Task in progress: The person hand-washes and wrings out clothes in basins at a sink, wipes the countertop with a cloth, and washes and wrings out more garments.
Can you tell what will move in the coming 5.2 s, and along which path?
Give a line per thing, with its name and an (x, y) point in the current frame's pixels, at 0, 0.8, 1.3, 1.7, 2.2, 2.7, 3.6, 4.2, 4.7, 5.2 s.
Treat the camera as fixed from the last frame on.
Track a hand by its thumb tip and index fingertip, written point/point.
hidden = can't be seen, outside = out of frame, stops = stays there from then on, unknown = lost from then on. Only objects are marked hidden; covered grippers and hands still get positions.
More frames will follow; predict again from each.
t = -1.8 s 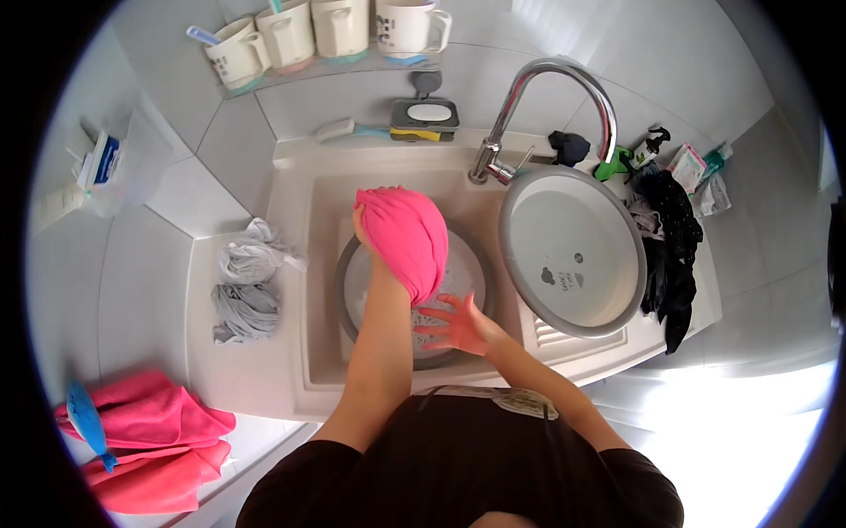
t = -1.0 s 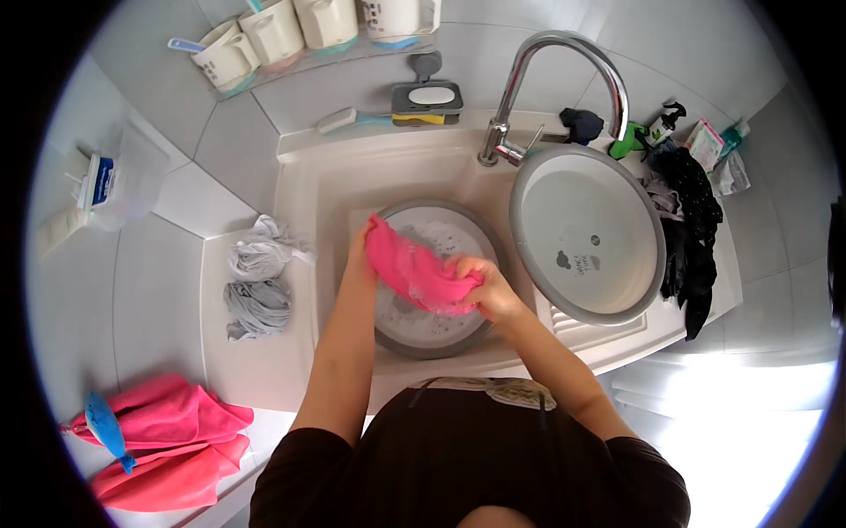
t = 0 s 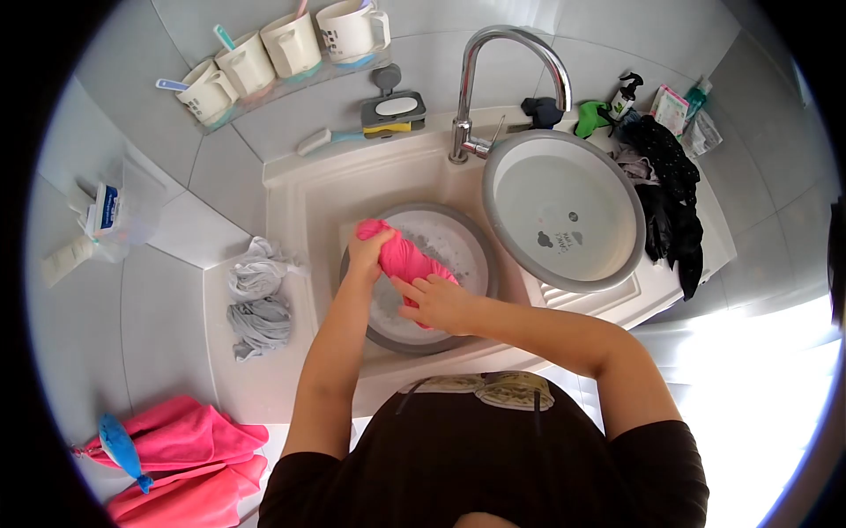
wet pink garment: (408, 264) (385, 226) (400, 229) (409, 221) (400, 252) (423, 260) (373, 236) (382, 213) (362, 275) (405, 286)
left hand: (393, 231)/(384, 222) (309, 173)/(312, 168) (315, 204)/(318, 196) (357, 210)/(360, 214) (419, 197)/(417, 204) (452, 215)/(445, 212) (325, 217)/(339, 215) (278, 220)/(281, 188) (268, 302)/(269, 278) (315, 318)/(324, 318)
right hand: (435, 323)/(414, 314) (426, 236)/(408, 258) (467, 197)/(443, 203) (439, 179)/(453, 176) (377, 330)/(378, 323) (375, 332)/(379, 327) (405, 291)/(396, 281) (417, 285)/(400, 279) (458, 253)/(400, 263) (455, 245)/(414, 237)

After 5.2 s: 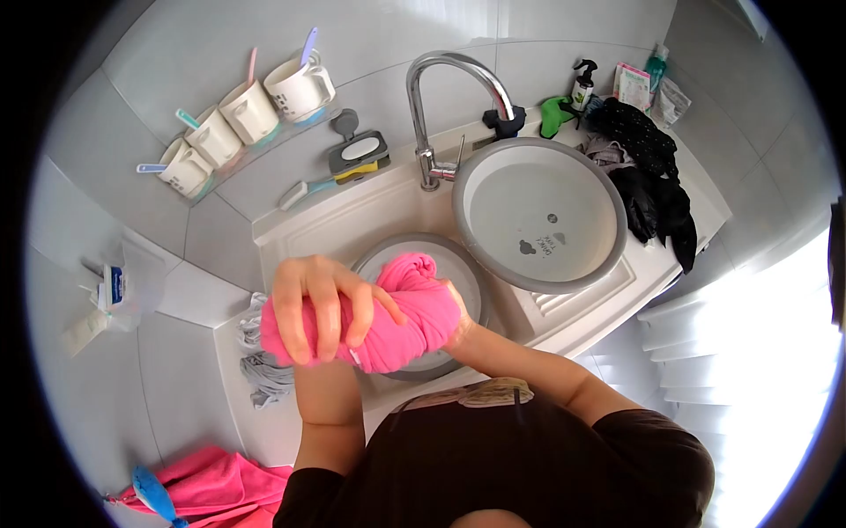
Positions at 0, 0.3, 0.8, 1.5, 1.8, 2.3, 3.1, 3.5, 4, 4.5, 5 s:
wet pink garment: (377, 321) (375, 294) (395, 230) (382, 307) (370, 313) (386, 322) (369, 302) (491, 212) (552, 208) (542, 235) (542, 235)
left hand: (293, 359)/(297, 358) (278, 323)/(286, 307) (292, 230)/(302, 234) (386, 236)/(399, 238) (403, 245)/(407, 239) (435, 266)/(437, 252) (389, 235)/(386, 223) (444, 189)/(443, 185) (364, 287)/(358, 289) (350, 355)/(374, 354) (343, 352)/(373, 353)
right hand: (426, 273)/(389, 272) (447, 252)/(410, 248) (432, 192)/(439, 177) (376, 380)/(379, 373) (374, 378)/(375, 372) (373, 383)/(374, 381) (390, 358)/(386, 357) (562, 175)/(580, 163) (568, 169)/(581, 154) (412, 305)/(414, 304) (403, 321)/(411, 334)

